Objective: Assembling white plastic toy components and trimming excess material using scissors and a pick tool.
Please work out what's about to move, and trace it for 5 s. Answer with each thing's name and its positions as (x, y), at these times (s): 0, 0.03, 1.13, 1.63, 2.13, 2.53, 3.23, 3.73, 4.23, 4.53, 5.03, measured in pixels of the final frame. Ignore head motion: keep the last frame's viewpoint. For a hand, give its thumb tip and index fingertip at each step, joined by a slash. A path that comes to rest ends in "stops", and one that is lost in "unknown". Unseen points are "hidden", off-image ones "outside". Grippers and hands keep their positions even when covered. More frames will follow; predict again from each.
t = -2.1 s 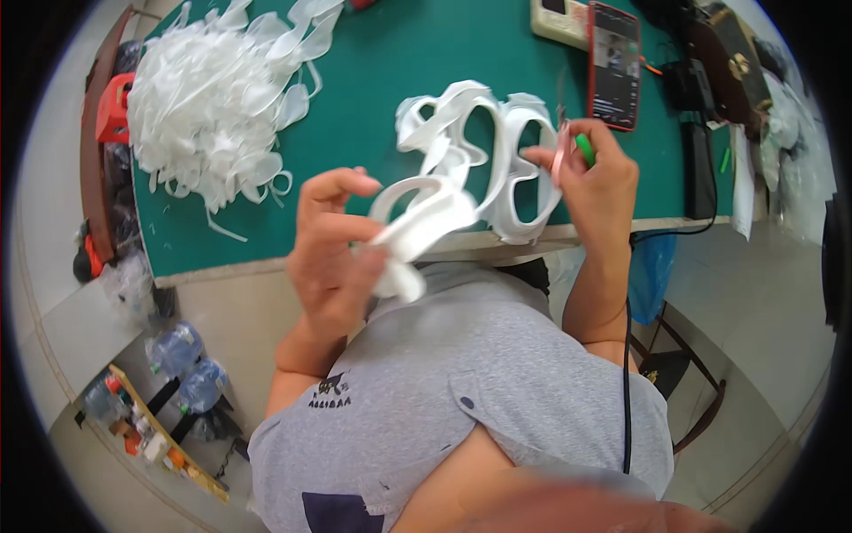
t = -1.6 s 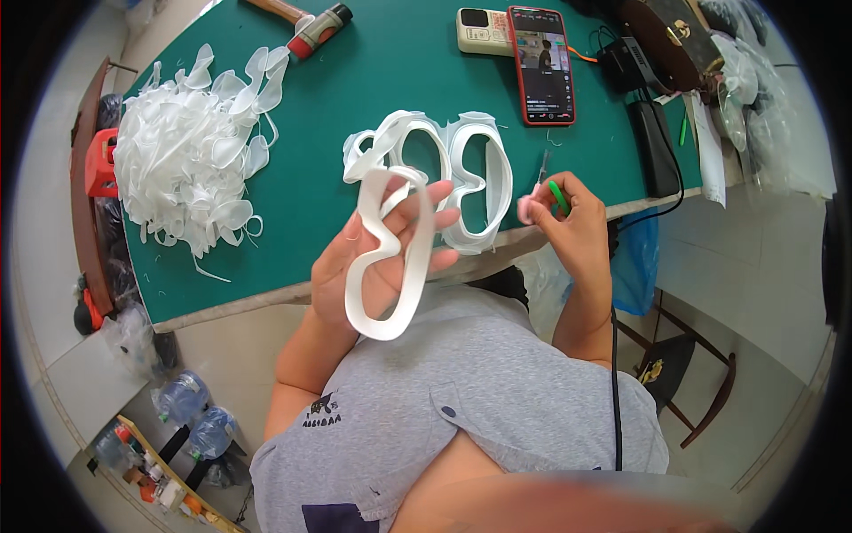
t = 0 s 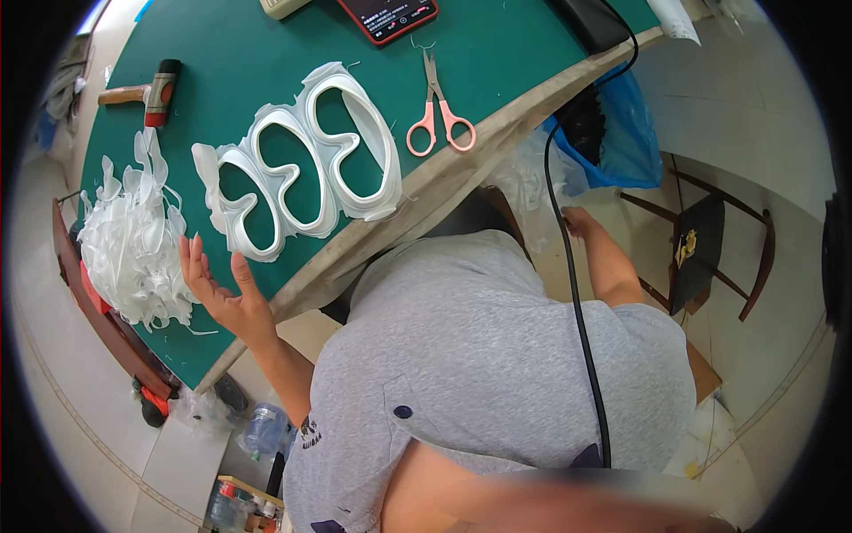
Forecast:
green-handled pick tool: hidden hidden hidden hidden hidden hidden (689, 90) (263, 71) (274, 157) (281, 167) (249, 49)
white goggle-shaped frame: (248, 207) (248, 207) (248, 207) (248, 207) (248, 207) (248, 207) (248, 207) (259, 203) (235, 217) (237, 217) (217, 189)
white goggle-shaped frame: (293, 173) (293, 173) (293, 173) (293, 173) (293, 173) (293, 173) (293, 173) (293, 173) (290, 194) (292, 199) (265, 208)
left hand: (231, 255)/(195, 243) (234, 252)/(197, 240) (227, 262)/(203, 248) (199, 287)/(195, 273) (216, 289)/(215, 279) (223, 283)/(214, 272) (248, 208)/(237, 172) (228, 174)/(213, 168) (234, 199)/(206, 175) (239, 206)/(207, 185) (220, 225)/(188, 161)
right hand: (558, 205)/(560, 215) (551, 202)/(553, 212) (482, 164)/(488, 150) (512, 227)/(504, 216) (539, 273)/(531, 270) (541, 176)/(534, 167) (665, 81)/(646, 84) (242, 106)/(248, 102) (256, 173)/(231, 169) (258, 180)/(236, 177) (225, 95)/(239, 99)

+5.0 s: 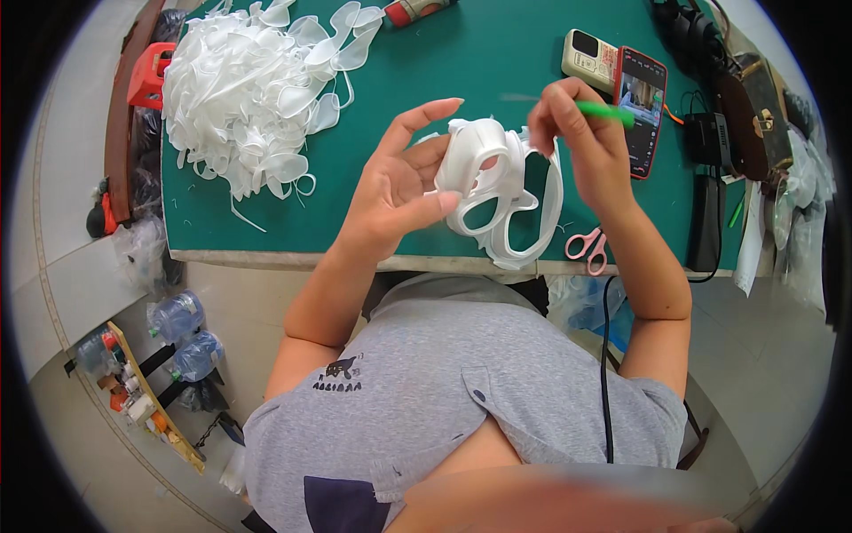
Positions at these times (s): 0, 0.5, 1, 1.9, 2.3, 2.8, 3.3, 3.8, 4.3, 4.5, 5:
green-handled pick tool: (586, 108) (573, 149) (584, 112) (516, 165) (509, 175) (555, 115) (531, 125) (515, 173) (530, 161) (489, 205) (504, 191)
white goggle-shaped frame: (473, 160) (475, 157) (496, 158) (453, 156) (451, 160) (459, 164) (464, 148) (393, 140) (345, 158) (398, 154) (430, 177)
white goggle-shaped frame: (479, 207) (485, 184) stops
left hand: (464, 194)/(453, 104) (386, 125)/(399, 119) (440, 176)/(442, 169) (459, 173)/(465, 171) (436, 156)/(449, 152) (445, 163)/(462, 149) (424, 159)/(385, 124) (392, 152)/(402, 145) (310, 137)/(309, 143) (353, 131)/(359, 142) (415, 200)/(420, 143)
right hand: (540, 108)/(534, 116) (519, 156)/(546, 147) (540, 104)/(558, 105) (477, 175)/(503, 163) (474, 181)/(497, 169) (511, 109)/(531, 115) (471, 139)/(511, 128) (472, 172)/(508, 168) (481, 165)/(517, 152) (441, 237)/(485, 199) (455, 205)/(495, 189)

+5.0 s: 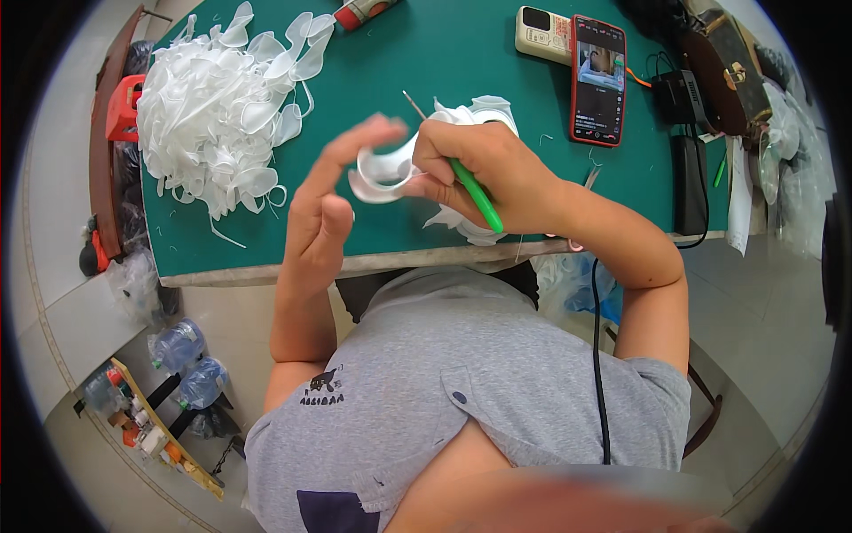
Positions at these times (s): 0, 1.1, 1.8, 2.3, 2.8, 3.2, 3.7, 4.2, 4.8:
pink-handled scissors: (587, 187) (587, 187) (573, 210) (581, 192) (540, 175) (514, 185) stops
green-handled pick tool: (462, 173) (493, 127) (584, 237) (596, 202) (569, 174) (547, 170) (544, 168) (537, 165) (538, 165)
white goggle-shaped frame: (386, 171) (375, 178) (398, 183) (387, 191) (398, 170) (418, 174) (426, 176) (430, 178) (432, 180)
left hand: (364, 193)/(371, 139) (364, 161)/(377, 145) (382, 160)/(397, 135) (377, 178)/(383, 145) (417, 175)/(421, 162) (439, 187)/(437, 191) (442, 192)/(429, 203) (445, 196)/(428, 206) (448, 198)/(426, 209)
right hand: (414, 195)/(451, 173) (437, 133)/(481, 131) (579, 247)/(584, 223) (600, 217)/(600, 191) (576, 192)/(559, 158) (558, 187)/(525, 167) (553, 189)/(518, 170) stops

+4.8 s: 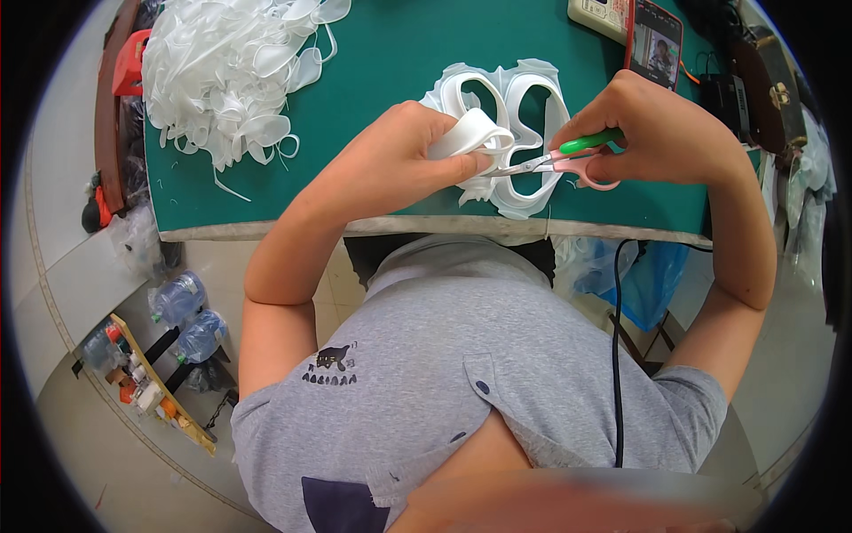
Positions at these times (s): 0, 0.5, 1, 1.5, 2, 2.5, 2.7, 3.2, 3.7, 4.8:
pink-handled scissors: (556, 163) (549, 161) (556, 90) (504, 91) (604, 82) (614, 159) stops
green-handled pick tool: (586, 141) (575, 136) (580, 89) (513, 96) (623, 98) (635, 119) (669, 115) (622, 145) (581, 138) (596, 62)
white goggle-shaped frame: (471, 140) (476, 142) (463, 116) (373, 84) (319, 91) (340, 150) (349, 133) (378, 81) stops
white goggle-shaped frame: (474, 104) (474, 104) (474, 104) (471, 117) (473, 128) (473, 128) (473, 128) (484, 125) (483, 129) (231, 246)
white goggle-shaped frame: (532, 140) (532, 140) (532, 140) (532, 140) (532, 140) (532, 140) (532, 140) (532, 140) (532, 140) (476, 114)
left hand: (485, 162)/(457, 171) (487, 165)/(459, 170) (477, 139)/(469, 139) (356, 75)/(375, 55) (291, 75)/(310, 51) (461, 95)/(420, 72) (455, 102)/(430, 81) (505, 107)/(487, 57) (498, 117)/(488, 69) (126, 339)/(107, 258)
right hand: (602, 174)/(562, 149) (598, 171)/(563, 147) (558, 128)/(542, 86) (480, 142)/(486, 112) (602, 103)/(603, 84) (617, 126)/(616, 130) (662, 92)/(628, 132) (568, 118)/(571, 97) (544, 105)/(544, 90) (563, 61)/(558, 62)

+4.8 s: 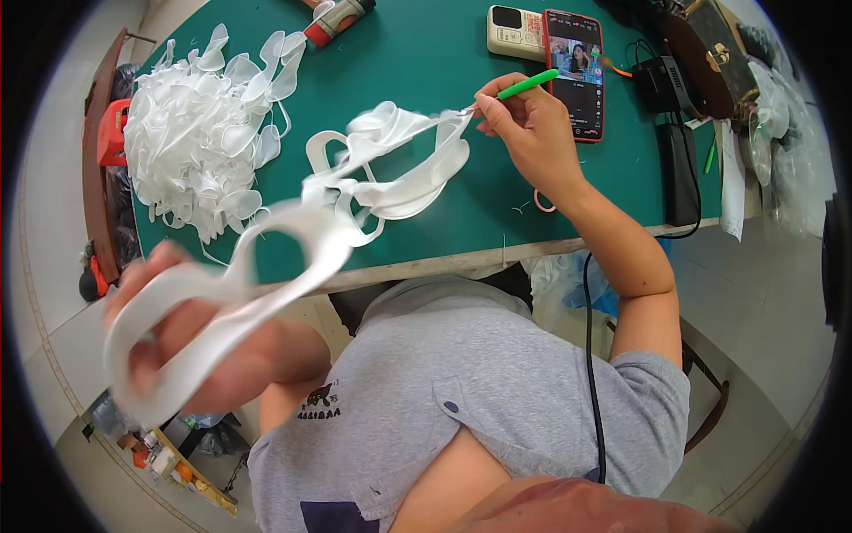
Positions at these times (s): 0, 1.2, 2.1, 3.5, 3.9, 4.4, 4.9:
green-handled pick tool: (516, 89) (568, 176) (530, 169) (529, 51) (502, 50) (619, 154) (554, 243)
white goggle-shaped frame: (333, 173) (333, 173) (333, 173) (333, 173) (333, 173) (333, 173) (333, 207)
white goggle-shaped frame: (220, 306) hidden hidden (353, 190) (353, 190) (353, 190) (360, 192)
white goggle-shaped frame: (413, 167) (429, 133) (429, 144) (163, 315) (269, 212) (342, 197) (349, 189)
thin white plastic trim webbing: (393, 133) (416, 102) (420, 110) (387, 113) (427, 128) stops
left hand: (143, 381)/(127, 317) (437, 155)/(420, 118) (451, 155)/(434, 130) (107, 422)/(79, 364) (239, 205)/(245, 183) (300, 176)/(302, 162) (352, 178)/(313, 126)
right hand: (484, 98)/(482, 99) (496, 153)/(495, 138) (480, 136)/(479, 123) (492, 57)/(489, 49) (464, 63)/(460, 52) (586, 152)/(573, 141) (540, 243)/(532, 233)

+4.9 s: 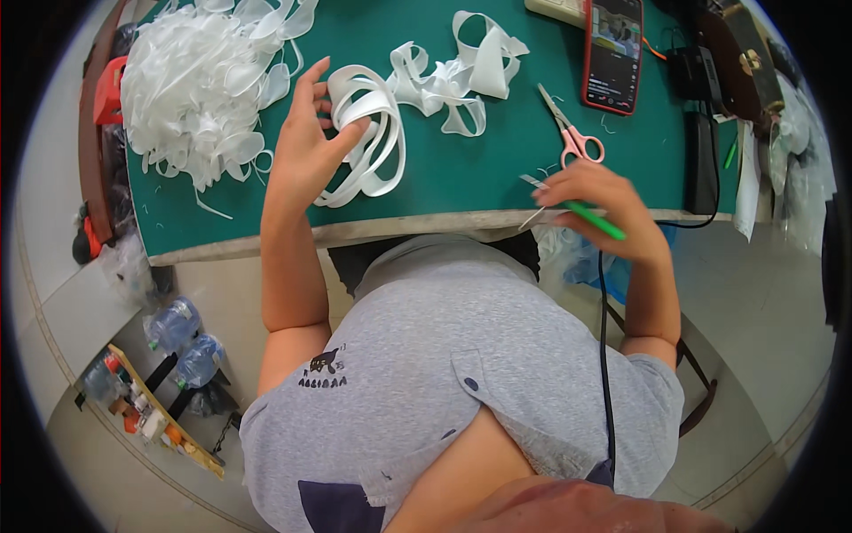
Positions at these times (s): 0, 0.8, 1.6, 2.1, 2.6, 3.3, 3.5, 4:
green-handled pick tool: (582, 212) (596, 146) (756, 290) (639, 258) (561, 242) (557, 237) (559, 239) hidden
white goggle-shaped frame: (351, 144) (326, 161) (713, 259) hidden hidden hidden hidden hidden
white goggle-shaped frame: (377, 136) (337, 149) (721, 253) hidden hidden hidden hidden hidden
white goggle-shaped frame: (362, 133) (323, 136) (720, 244) hidden hidden hidden hidden hidden
thin white plastic trim webbing: (457, 76) (457, 76) (468, 74) (332, 10) hidden hidden hidden hidden
left hand: (367, 122)/(328, 64) (310, 154)/(302, 98) (498, 133)/(512, 92) (314, 26)/(328, 7) (467, 114)/(493, 91) (499, 122)/(499, 113) (284, 51)/(239, 33) (243, 257)/(229, 267)
right hand: (567, 211)/(561, 198) (556, 138)/(561, 126) (735, 261)/(746, 226) (567, 257)/(581, 247) (549, 229)/(556, 235) (542, 226)/(548, 231) (546, 226)/(551, 230) (552, 229)/(556, 219)

